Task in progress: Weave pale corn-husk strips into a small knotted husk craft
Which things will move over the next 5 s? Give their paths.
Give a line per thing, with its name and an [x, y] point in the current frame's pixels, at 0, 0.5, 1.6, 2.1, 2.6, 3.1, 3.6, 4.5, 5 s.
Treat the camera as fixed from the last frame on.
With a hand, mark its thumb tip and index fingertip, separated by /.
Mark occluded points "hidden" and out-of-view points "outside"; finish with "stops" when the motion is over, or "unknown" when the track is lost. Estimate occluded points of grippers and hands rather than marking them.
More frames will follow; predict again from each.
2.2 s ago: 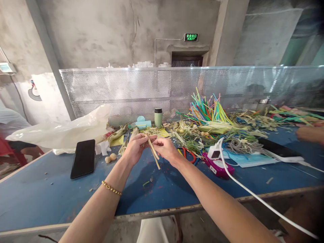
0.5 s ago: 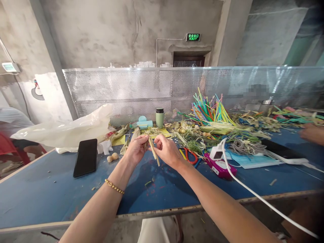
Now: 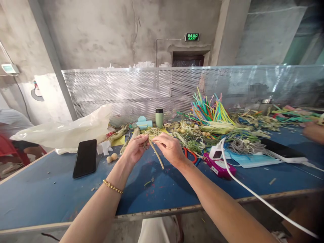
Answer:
pale woven corn-husk strips: [150, 142] [150, 139] [148, 137] [145, 142] [146, 140] [151, 144] [151, 144] [152, 146] [151, 148]
left hand: [150, 135]/[147, 137] [149, 134]/[144, 137] [145, 135]/[142, 134] [144, 137]/[143, 135] [147, 137]/[144, 138] [153, 136]/[147, 141] [154, 137]/[147, 142] [157, 141]/[148, 144] [157, 143]/[148, 145]
right hand: [156, 141]/[151, 142] [153, 143]/[155, 143] [154, 143]/[146, 136] [150, 147]/[145, 145] [150, 146]/[143, 138] [152, 144]/[146, 140] [153, 147]/[150, 146] [155, 147]/[155, 151] [152, 150]/[152, 153]

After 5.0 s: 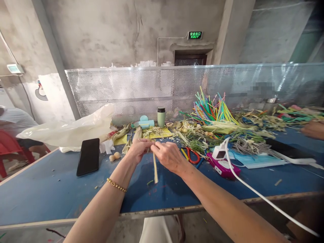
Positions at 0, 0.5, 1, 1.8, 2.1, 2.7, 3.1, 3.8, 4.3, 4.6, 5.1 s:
pale woven corn-husk strips: [153, 148] [157, 144] [159, 142] [160, 142] [161, 142] [161, 142] [161, 141] [156, 139] stops
left hand: [159, 143]/[150, 145] [159, 143]/[152, 143] [161, 143]/[158, 146] [162, 144]/[158, 144] [163, 145]/[159, 144] [163, 144]/[157, 142] [163, 143]/[157, 143] [159, 140]/[151, 141] [160, 140]/[153, 142] [160, 140]/[155, 143] [156, 139]/[152, 141]
right hand: [155, 149]/[154, 152] [157, 141]/[157, 146] [158, 140]/[162, 145] [159, 140]/[161, 145] [160, 140]/[162, 145] [160, 138]/[162, 143] [160, 138]/[162, 142] [158, 139]/[160, 144] [159, 142]/[158, 145] [157, 142]/[157, 146] [162, 136]/[161, 143]

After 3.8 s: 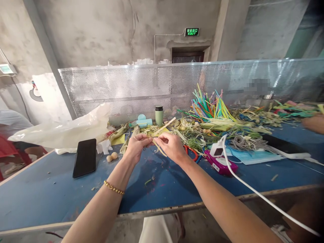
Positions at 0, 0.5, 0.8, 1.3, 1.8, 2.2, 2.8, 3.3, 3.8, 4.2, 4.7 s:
pale woven corn-husk strips: [154, 138] [155, 138] [155, 138] [153, 138] [152, 138] [151, 140] [154, 143] [158, 146] [158, 143] [156, 142] [155, 142]
left hand: [156, 139]/[149, 140] [157, 139]/[151, 141] [157, 139]/[153, 142] [154, 138]/[149, 140] [154, 138]/[149, 140] [153, 139]/[150, 141] [155, 145]/[153, 147] [160, 151]/[159, 152] [163, 147]/[157, 151] [159, 145]/[152, 148] [158, 145]/[152, 146]
right hand: [155, 138]/[158, 143] [156, 140]/[155, 143] [155, 141]/[155, 145] [160, 135]/[159, 141] [160, 139]/[160, 141] [157, 138]/[157, 139] [158, 136]/[158, 140] [161, 137]/[162, 141] [160, 138]/[161, 141] [158, 137]/[164, 147] [160, 142]/[162, 146]

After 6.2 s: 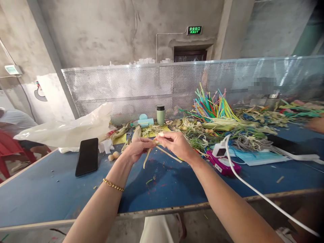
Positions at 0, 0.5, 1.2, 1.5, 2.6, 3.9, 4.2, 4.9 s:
pale woven corn-husk strips: [156, 142] [156, 143] [156, 143] [157, 143] [156, 142] [157, 145] [157, 146] [157, 151]
left hand: [159, 145]/[155, 146] [160, 144]/[155, 146] [160, 143]/[154, 145] [160, 144]/[154, 146] [159, 142]/[153, 144] [160, 146]/[154, 148] [161, 146]/[155, 148] [162, 155]/[157, 155]
right hand: [156, 139]/[156, 143] [158, 138]/[160, 144] [164, 142]/[168, 145] [164, 142]/[167, 146] [161, 140]/[160, 145] [158, 141]/[159, 139] [160, 142]/[158, 142] [158, 147]/[159, 149]

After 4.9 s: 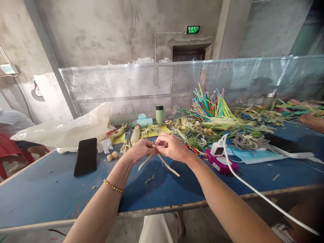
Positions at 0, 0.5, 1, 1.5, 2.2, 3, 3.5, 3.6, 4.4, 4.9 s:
pale woven corn-husk strips: [156, 151] [162, 156] [157, 145] [159, 144] [159, 145] [156, 141] [158, 141] [158, 141] [154, 139] [157, 141]
left hand: [161, 154]/[156, 155] [165, 160]/[160, 161] [161, 149]/[155, 150] [162, 146]/[159, 147] [162, 148]/[159, 150] [158, 139]/[155, 141] [162, 143]/[157, 145] [162, 145]/[158, 145] [156, 139]/[152, 140] [161, 143]/[157, 143]
right hand: [157, 146]/[158, 148] [157, 132]/[155, 134] [161, 140]/[156, 144] [158, 141]/[159, 143] [156, 141]/[157, 143] [159, 139]/[161, 144] [162, 139]/[162, 142] [162, 139]/[162, 142] [159, 137]/[161, 145] [158, 139]/[160, 141]

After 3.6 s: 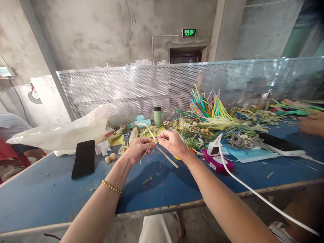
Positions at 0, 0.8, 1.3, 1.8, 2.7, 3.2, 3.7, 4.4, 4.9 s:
left hand: [159, 145]/[155, 146] [154, 140]/[149, 140] [158, 143]/[155, 144] [160, 147]/[155, 148] [153, 140]/[152, 141] [151, 139]/[150, 141] [160, 144]/[155, 148] [158, 142]/[154, 144] [155, 136]/[151, 139]
right hand: [160, 140]/[159, 143] [156, 138]/[159, 146] [156, 140]/[157, 142] [157, 141]/[160, 145] [155, 141]/[159, 146] [156, 141]/[160, 146] [154, 143]/[160, 147] [156, 138]/[159, 144] [150, 142]/[153, 147]

